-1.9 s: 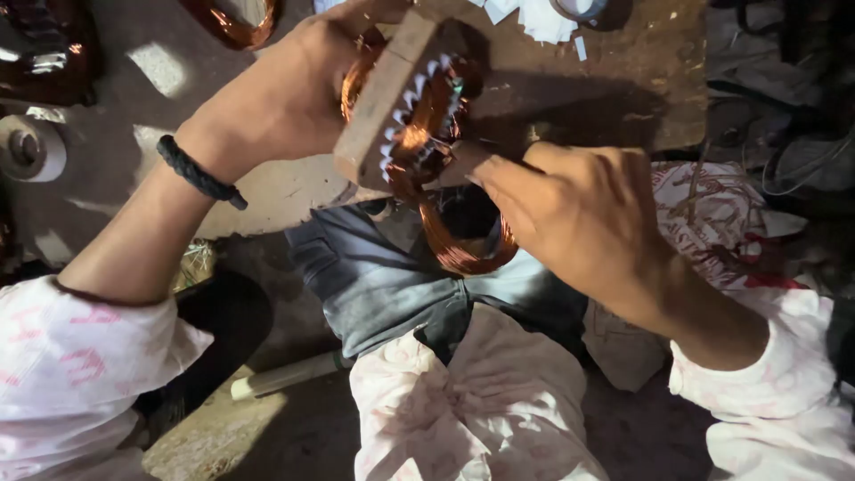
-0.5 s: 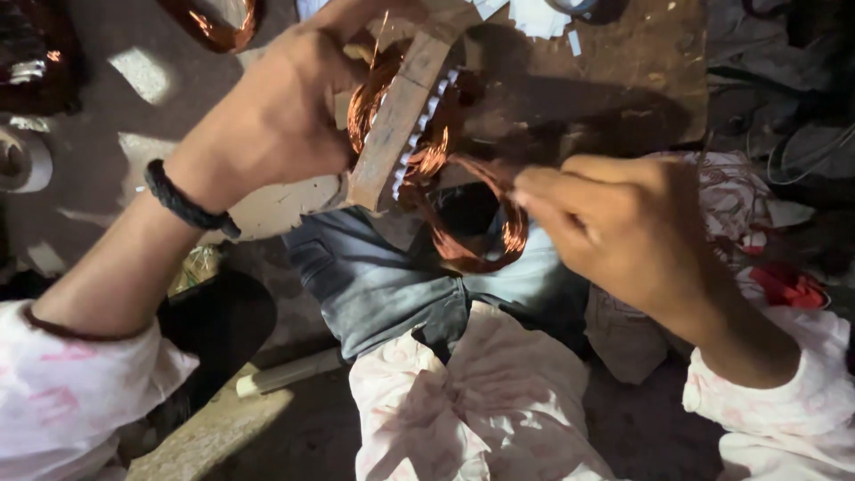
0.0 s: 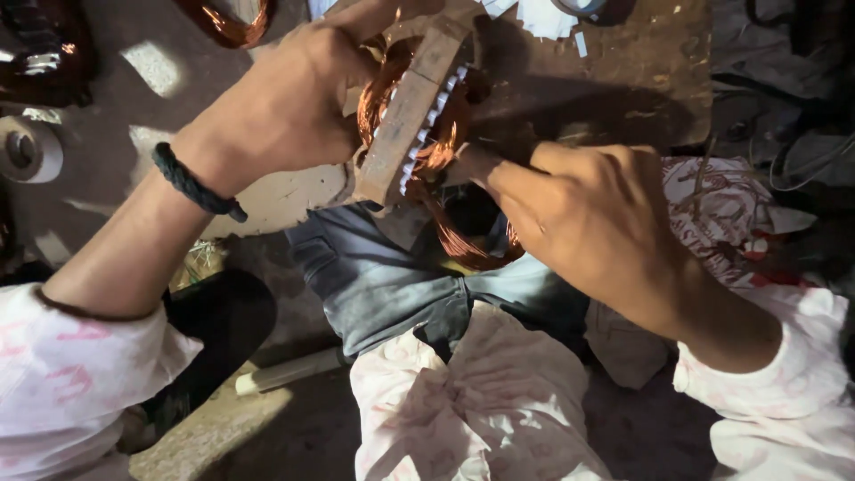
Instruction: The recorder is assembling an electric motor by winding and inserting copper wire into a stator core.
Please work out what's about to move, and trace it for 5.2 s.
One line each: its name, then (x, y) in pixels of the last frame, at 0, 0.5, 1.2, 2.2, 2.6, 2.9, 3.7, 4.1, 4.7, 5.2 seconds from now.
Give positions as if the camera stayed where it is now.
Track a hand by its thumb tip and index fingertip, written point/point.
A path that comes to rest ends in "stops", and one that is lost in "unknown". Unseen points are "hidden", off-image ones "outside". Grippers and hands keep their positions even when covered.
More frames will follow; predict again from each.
stator core with copper windings: (414, 110) (419, 114) (423, 115) (439, 111) (441, 112) (437, 106) (454, 111) (442, 103) (458, 103) (449, 115)
red-handled screwdriver: (524, 195) (523, 198) (534, 66) stops
copper wire coil: (473, 230) (482, 214) (459, 234) (466, 239) (469, 236) (470, 229) (478, 232) (472, 220) (485, 220) (493, 223)
left hand: (355, 129)/(371, 113) (364, 138)/(397, 99) (350, 132)/(365, 101) (365, 134)/(386, 96) (379, 123)/(426, 101) (378, 126)/(418, 99) (403, 121)/(442, 92) (373, 120)/(388, 78) (378, 121)/(385, 81) (387, 127)/(385, 85)
right hand: (492, 190)/(497, 179) (531, 210)/(527, 191) (460, 158)/(453, 122) (471, 155)/(467, 145) (479, 157)/(493, 158) (474, 147)/(480, 136) (498, 154)/(513, 163) (480, 148)/(491, 136) (505, 164)/(502, 164) (473, 181)/(477, 159)

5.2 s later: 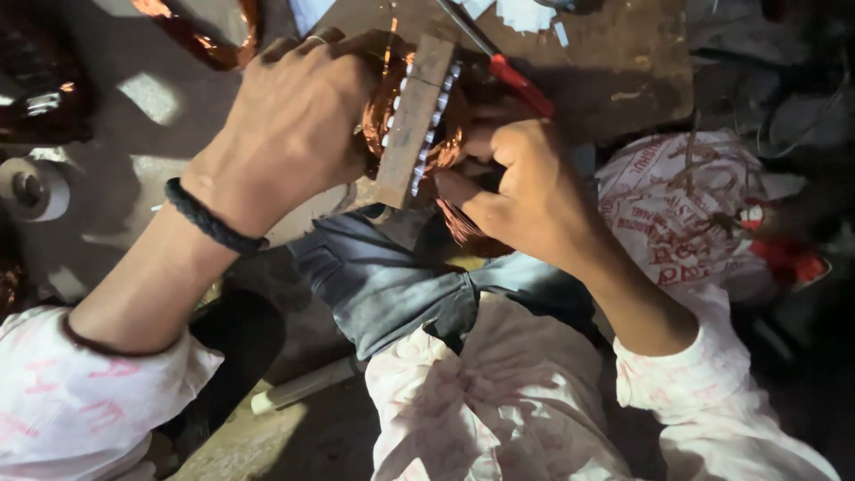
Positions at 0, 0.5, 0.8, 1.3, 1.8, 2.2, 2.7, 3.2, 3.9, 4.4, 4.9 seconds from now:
stator core with copper windings: (414, 123) (416, 124) (413, 126) (416, 125) (417, 127) (420, 126) (436, 130) (434, 122) (362, 131) (360, 136) (370, 138)
copper wire coil: (470, 224) (472, 224) (469, 223) (487, 215) (481, 220) (486, 221) (496, 206) (479, 201) (470, 113) (472, 113) (473, 103)
left hand: (357, 141)/(348, 101) (360, 143)/(350, 101) (361, 142)/(352, 101) (358, 140)/(343, 104) (371, 148)/(351, 98) (364, 142)/(357, 99) (373, 148)/(411, 116) (381, 153)/(408, 119) (348, 130)/(319, 83) (357, 128)/(347, 98) (357, 136)/(333, 88)
right hand: (446, 185)/(447, 164) (439, 188)/(437, 159) (441, 192)/(440, 161) (476, 157)/(494, 142) (459, 150)/(449, 122) (459, 137)/(465, 124) (520, 68)/(508, 46) (477, 176)/(465, 159) (355, 220)/(351, 149) outside (471, 27)/(445, 68)

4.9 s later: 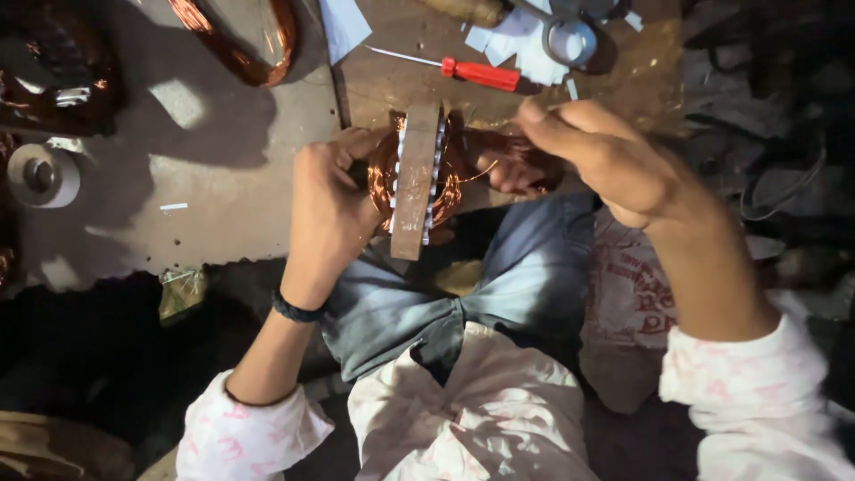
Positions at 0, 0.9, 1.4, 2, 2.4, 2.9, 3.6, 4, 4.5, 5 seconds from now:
stator core with copper windings: (415, 180) (416, 179) (404, 156) (400, 169) (396, 171) (404, 175) (408, 185) (418, 188) (400, 181) (398, 174)
copper wire coil: (514, 163) (515, 146) (515, 120) (505, 133) (517, 144) (469, 161) (469, 161) hidden hidden hidden
left hand: (404, 178)/(388, 132) (386, 190)/(373, 148) (398, 147)/(382, 147) (394, 167)/(362, 170) (400, 167)/(376, 165) (382, 159)/(368, 119) (400, 211)/(415, 200) (358, 197)/(371, 164) (368, 202)/(381, 206) (390, 167)/(387, 141)
right hand: (531, 107)/(496, 131) (477, 199)/(468, 183) (468, 185)/(467, 180) (559, 141)/(530, 101) (535, 158)/(524, 123) (466, 207)/(452, 196) (470, 218)/(492, 160) (470, 206)/(477, 201) (478, 180)/(469, 178) (465, 191)/(483, 180)

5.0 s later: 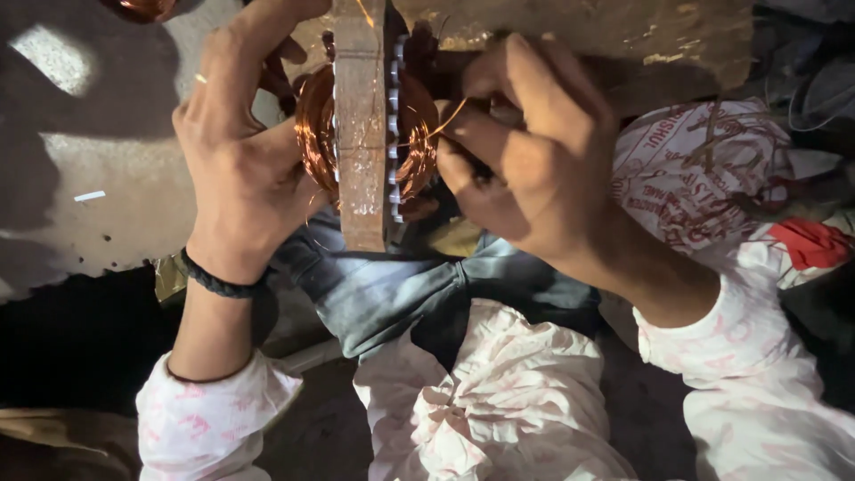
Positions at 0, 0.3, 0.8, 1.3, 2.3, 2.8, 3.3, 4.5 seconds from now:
stator core with copper windings: (363, 128) (374, 130) (361, 116) (359, 120) (382, 124) (374, 121) (380, 118) (394, 112)
left hand: (357, 120)/(346, 88) (371, 130)/(364, 87) (313, 121)/(316, 110) (292, 149)/(280, 134) (323, 132)/(325, 121) (307, 164)/(308, 129) (308, 137)/(334, 107) (349, 117)/(359, 95)
right hand: (445, 143)/(467, 128) (449, 149)/(452, 120) (430, 143)/(447, 123) (426, 153)/(427, 126) (456, 154)/(476, 143) (456, 157)/(456, 132) (453, 149)/(475, 134) (464, 145)/(476, 147)

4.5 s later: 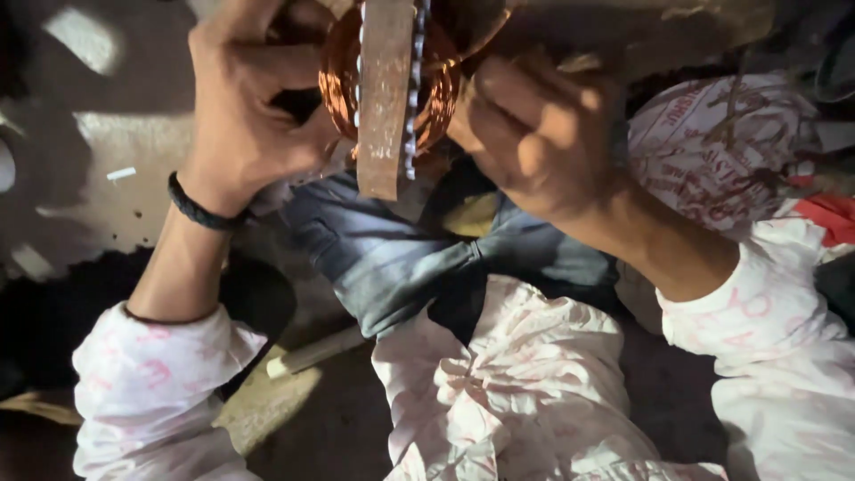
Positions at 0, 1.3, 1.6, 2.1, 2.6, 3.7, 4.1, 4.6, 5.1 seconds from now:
stator core with copper windings: (387, 87) (394, 83) (376, 79) (392, 69) (387, 73) (394, 61) stops
red-handled screwdriver: hidden outside outside (513, 131) (498, 87) (481, 129) (493, 135) (481, 122) (491, 130)
left hand: (342, 95)/(351, 71) (364, 205)/(338, 158) (350, 174)/(347, 96) (305, 132)/(302, 123) (315, 99)/(303, 106) (304, 90)/(306, 70) (340, 114)/(315, 99) (356, 118)/(331, 96) (335, 87)/(321, 80)
right hand: (460, 120)/(472, 120) outside outside (492, 146)/(498, 102) (512, 121)/(515, 139) (469, 144)/(444, 135) (490, 156)/(481, 138) (490, 131)/(504, 141) (498, 161)/(509, 155)

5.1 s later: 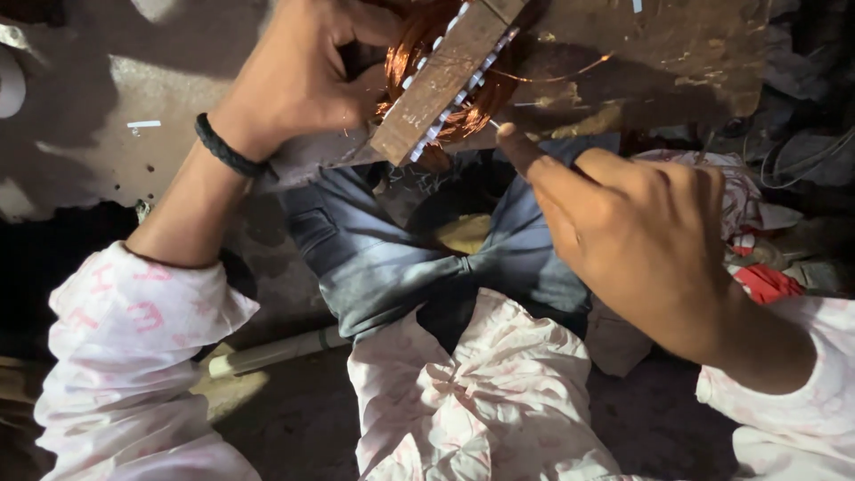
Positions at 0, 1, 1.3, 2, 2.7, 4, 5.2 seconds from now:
red-handled screwdriver: (534, 155) (523, 159) (520, 162) (535, 160) (521, 150) (577, 13) (577, 13)
left hand: (385, 83)/(374, 73) (362, 84)/(390, 58) (368, 134)/(347, 103) (372, 81)/(374, 65) (363, 85)/(385, 66) (359, 87)/(386, 62) (366, 117)/(348, 96)
right hand: (534, 185)/(545, 182) (528, 187)/(523, 175) (528, 157)/(534, 164) (519, 191)/(493, 132) (508, 184)/(511, 173) (469, 130)/(473, 99) (475, 129)/(477, 119)

